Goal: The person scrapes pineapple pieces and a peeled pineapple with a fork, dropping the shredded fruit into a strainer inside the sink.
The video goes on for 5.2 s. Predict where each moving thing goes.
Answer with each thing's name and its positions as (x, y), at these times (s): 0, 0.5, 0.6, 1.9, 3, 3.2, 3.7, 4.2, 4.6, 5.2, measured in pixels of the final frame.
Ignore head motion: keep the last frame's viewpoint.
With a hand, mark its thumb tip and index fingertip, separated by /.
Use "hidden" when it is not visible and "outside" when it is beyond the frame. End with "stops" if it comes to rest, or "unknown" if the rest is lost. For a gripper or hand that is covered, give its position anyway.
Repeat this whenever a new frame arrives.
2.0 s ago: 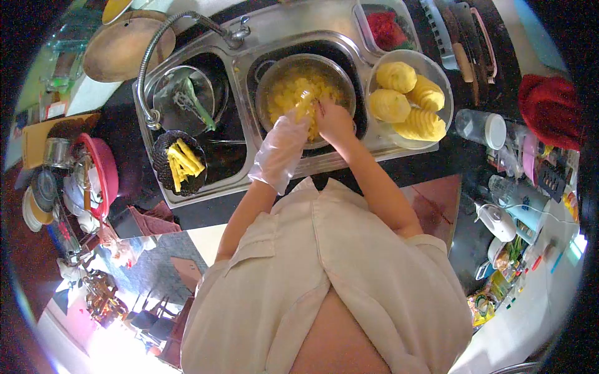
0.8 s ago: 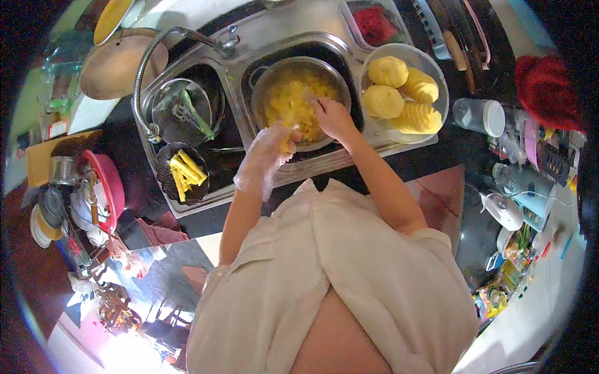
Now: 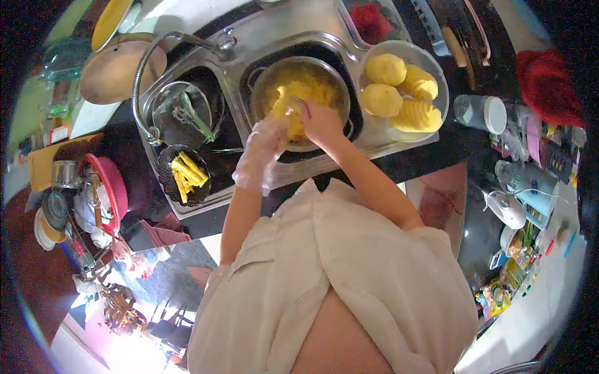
metal fork: (299, 105) (290, 117) (290, 118) (289, 122) (298, 129) (315, 107) (312, 90) (310, 105) (342, 115) (348, 119)
pineapple core stick: (280, 107) (291, 113) (291, 113) (282, 119) (283, 120) (279, 114) (279, 119) (321, 89) (321, 89) (322, 84)
left hand: (286, 125)/(286, 127) (295, 131)/(295, 132) (297, 132)/(295, 135) (270, 110)/(283, 111) (275, 118)/(280, 122) (267, 111)/(273, 116) (266, 105)/(276, 112) (292, 111)/(303, 117) (310, 101)/(307, 96) (324, 89)/(320, 80)
right hand: (302, 106)/(306, 111) (296, 123)/(301, 124) (297, 124)/(302, 126) (288, 125)/(294, 126) (295, 135)/(297, 131) (309, 111)/(315, 109) (303, 96)/(303, 95) (302, 115)/(305, 114) (332, 123)/(332, 119) (341, 121)/(339, 129)

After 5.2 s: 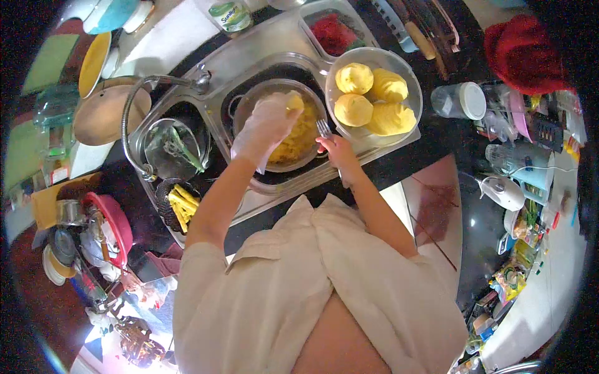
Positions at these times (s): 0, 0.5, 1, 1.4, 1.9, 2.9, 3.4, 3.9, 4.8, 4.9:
metal fork: (326, 134) (305, 130) (274, 142) (273, 139) (272, 134) (287, 122) (287, 122) (287, 123) (295, 135) (300, 130)
pineapple core stick: (295, 104) (263, 148) (273, 152) (268, 150) (266, 156) (259, 156) (267, 157) (260, 155) (268, 141) (267, 141)
left hand: (296, 109)/(293, 101) (263, 129)/(269, 132) (267, 142)/(274, 150) (267, 145)/(274, 149) (263, 141)/(270, 146) (254, 140)/(263, 141) (261, 143)/(266, 153) (255, 142)/(262, 149) (262, 140)/(270, 142) (262, 139)/(269, 144)
right hand: (319, 137)/(319, 144) (311, 131)/(306, 135) (278, 149)/(276, 140) (278, 147)/(278, 141) (278, 140)/(281, 139) (288, 128)/(289, 126) (277, 142)/(278, 140) (276, 129)/(281, 132) (290, 136)/(295, 137) (297, 130)/(301, 134)

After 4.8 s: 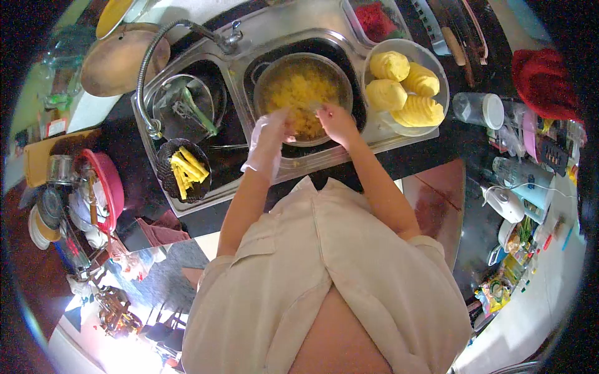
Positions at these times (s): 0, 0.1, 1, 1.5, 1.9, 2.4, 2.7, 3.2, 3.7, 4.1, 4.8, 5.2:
metal fork: (319, 110) (324, 107) (312, 114) (310, 115) (293, 118) (288, 117) (293, 113) (312, 102) (297, 112) (315, 100) (309, 102) (321, 103)
pineapple core stick: (291, 112) (291, 111) (293, 115) (293, 112) (288, 122) (286, 117) (288, 123) (293, 115) (292, 117) (291, 112) (298, 107) (282, 123)
left hand: (286, 109)/(293, 114) (288, 108)/(293, 115) (289, 113)/(295, 117) (293, 111)/(295, 116) (283, 114)/(289, 119) (290, 119)/(290, 131) (290, 124)/(293, 138) (290, 118)/(294, 124) (288, 112)/(290, 119) (283, 116)/(290, 127) (292, 127)/(298, 116) (283, 108)/(292, 114)
right hand: (315, 110)/(318, 114) (322, 106)/(324, 112) (312, 114)/(313, 119) (310, 113)/(313, 118) (297, 119)/(301, 123) (292, 120)/(293, 120) (293, 116)/(295, 114) (311, 101)/(315, 105) (300, 114)/(300, 111) (315, 100)/(317, 100) (310, 106)/(313, 105) (318, 107)/(320, 108)

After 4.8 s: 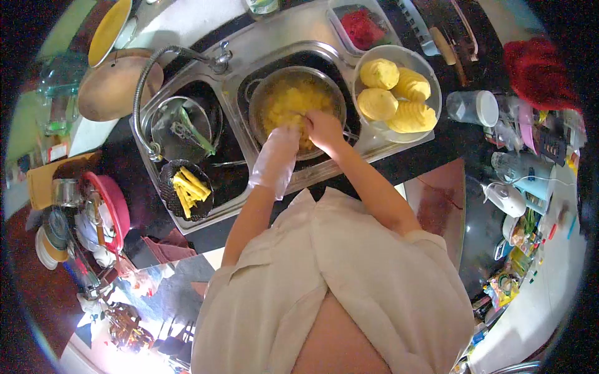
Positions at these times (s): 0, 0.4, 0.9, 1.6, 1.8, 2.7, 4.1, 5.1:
metal fork: (303, 116) (314, 116) (283, 126) (319, 124) (319, 123) (351, 172) (301, 128) (325, 115)
pineapple core stick: (292, 122) (278, 140) (280, 138) (199, 167) (186, 177) (195, 189) stops
peeled whole pineapple: (377, 104) (377, 104) (377, 104) (377, 104) (377, 104) (378, 100) (278, 126) (281, 122)
left hand: (288, 142)/(293, 131) (277, 125)/(287, 131) (276, 133)/(280, 137) (196, 170)/(203, 171) (187, 176)/(187, 173) (367, 103)/(363, 83) (268, 112)/(278, 112) (272, 114)/(276, 112)
right hand: (304, 120)/(307, 118) (312, 121)/(314, 121) (289, 132)/(288, 127) (316, 125)/(318, 127) (317, 125)/(317, 130) (333, 132)/(332, 138) (305, 129)/(303, 124) (308, 108)/(303, 101)

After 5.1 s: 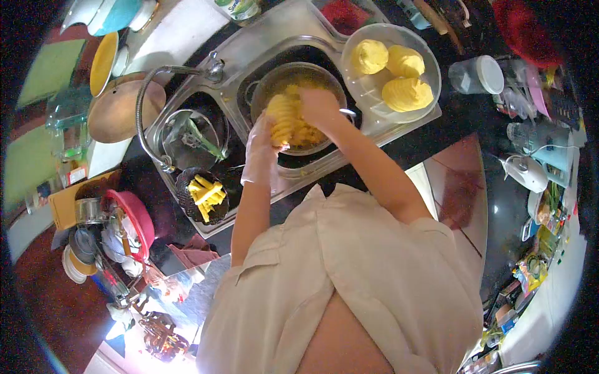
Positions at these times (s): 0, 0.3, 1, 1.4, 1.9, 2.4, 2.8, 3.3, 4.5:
metal fork: (323, 107) (297, 120) (300, 121) (325, 113) (295, 123) (326, 109) (314, 115) (300, 123) (318, 108)
left hand: (270, 113)/(275, 110) (271, 116)/(276, 111) (274, 121)/(270, 108) (276, 121)/(271, 108) (282, 122)/(273, 105) (285, 124)/(274, 107) (291, 128)/(280, 110) (280, 120)/(268, 105) (285, 125)/(275, 109)
right hand: (305, 102)/(299, 95) (303, 120)/(296, 113) (306, 118)/(301, 112) (308, 112)/(306, 110) (300, 117)/(295, 114) (307, 109)/(301, 104) (306, 110)/(304, 109) (310, 125)/(305, 119) (307, 110)/(304, 108)

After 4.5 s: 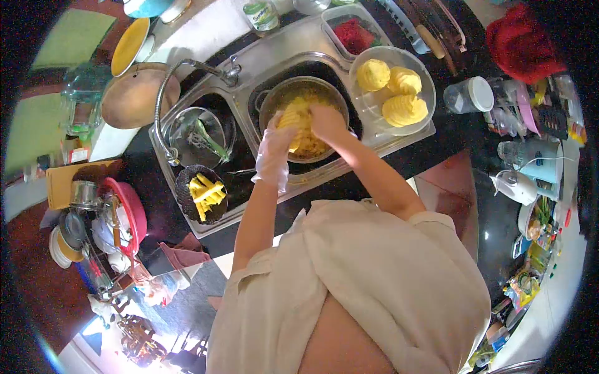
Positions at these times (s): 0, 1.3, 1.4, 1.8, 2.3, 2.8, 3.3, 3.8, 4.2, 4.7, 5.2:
metal fork: (323, 120) (311, 128) (312, 131) (325, 131) (320, 111) (315, 96) (306, 106) (310, 95) (313, 101) (309, 102) (322, 96)
peeled whole pineapple: (294, 124) (284, 133) (284, 131) (284, 126) (283, 139) (289, 142) (287, 145) (289, 145) (288, 146) (286, 146) (284, 141)
left hand: (293, 131)/(284, 116) (267, 119)/(286, 118) (266, 119)/(286, 117) (268, 116)/(285, 114) (268, 126)/(286, 123) (277, 130)/(291, 132) (272, 132)/(285, 132) (276, 130)/(287, 131) (277, 130)/(287, 132) (277, 130)/(287, 132) (272, 130)/(285, 130)
right hand: (313, 120)/(310, 119) (311, 125)/(315, 138) (312, 128)/(316, 140) (325, 131)/(327, 139) (294, 110)/(306, 119) (292, 110)/(305, 111) (284, 120)/(295, 121) (284, 118)/(297, 118) (289, 117)/(301, 118) (284, 122)/(295, 121) (294, 112)/(305, 112)

